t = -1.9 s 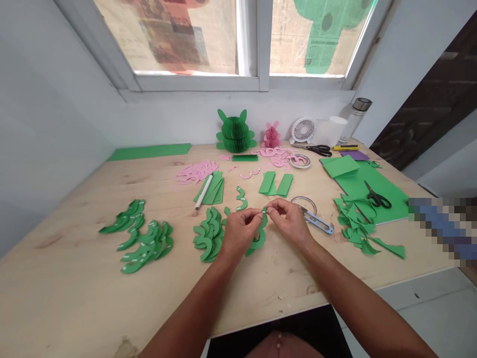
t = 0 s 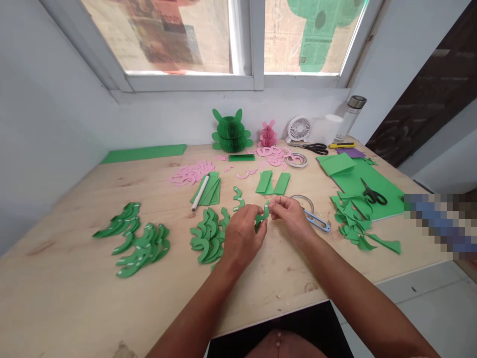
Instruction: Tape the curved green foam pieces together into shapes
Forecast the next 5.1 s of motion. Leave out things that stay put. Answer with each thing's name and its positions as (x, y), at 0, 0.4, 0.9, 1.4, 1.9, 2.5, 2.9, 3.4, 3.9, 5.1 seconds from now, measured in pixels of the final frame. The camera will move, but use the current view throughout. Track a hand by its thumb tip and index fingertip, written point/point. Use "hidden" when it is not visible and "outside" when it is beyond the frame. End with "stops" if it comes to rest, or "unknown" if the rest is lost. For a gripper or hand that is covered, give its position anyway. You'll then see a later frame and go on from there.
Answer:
wavy green foam piece: (260, 218) (260, 215) (259, 228) (260, 228) (259, 214) (262, 224) stops
right hand: (268, 205)/(270, 208) (268, 201)/(269, 208) (265, 206)/(267, 207) (266, 205)/(267, 206) (264, 206)/(267, 210) (266, 205)/(269, 208) (264, 207)/(268, 212) (264, 205)/(267, 211) (297, 186)/(295, 188) (301, 205)/(299, 208)

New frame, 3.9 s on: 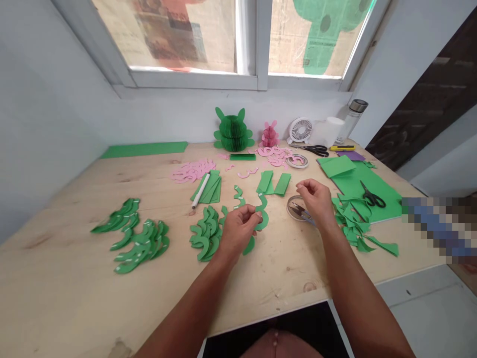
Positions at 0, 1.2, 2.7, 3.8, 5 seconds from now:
right hand: (298, 186)/(297, 189) (302, 206)/(299, 209) stops

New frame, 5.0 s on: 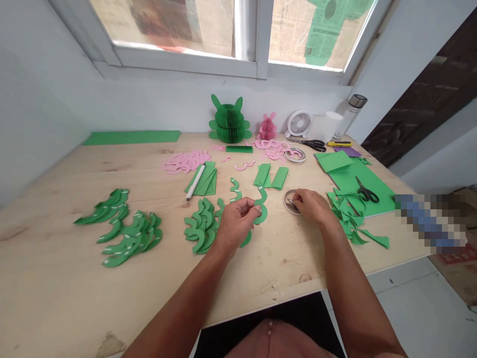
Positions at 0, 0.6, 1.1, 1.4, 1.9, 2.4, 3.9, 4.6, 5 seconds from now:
right hand: (297, 201)/(295, 205) (297, 200)/(295, 205) (289, 197)/(292, 201) (280, 204)/(281, 206) (269, 212)/(271, 215) (267, 214)/(270, 218) (266, 212)/(268, 215) stops

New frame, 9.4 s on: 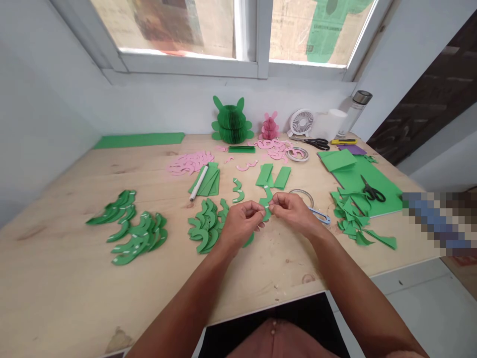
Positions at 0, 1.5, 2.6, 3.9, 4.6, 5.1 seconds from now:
right hand: (271, 208)/(272, 212) (301, 187)/(299, 191) (301, 202)/(295, 204) stops

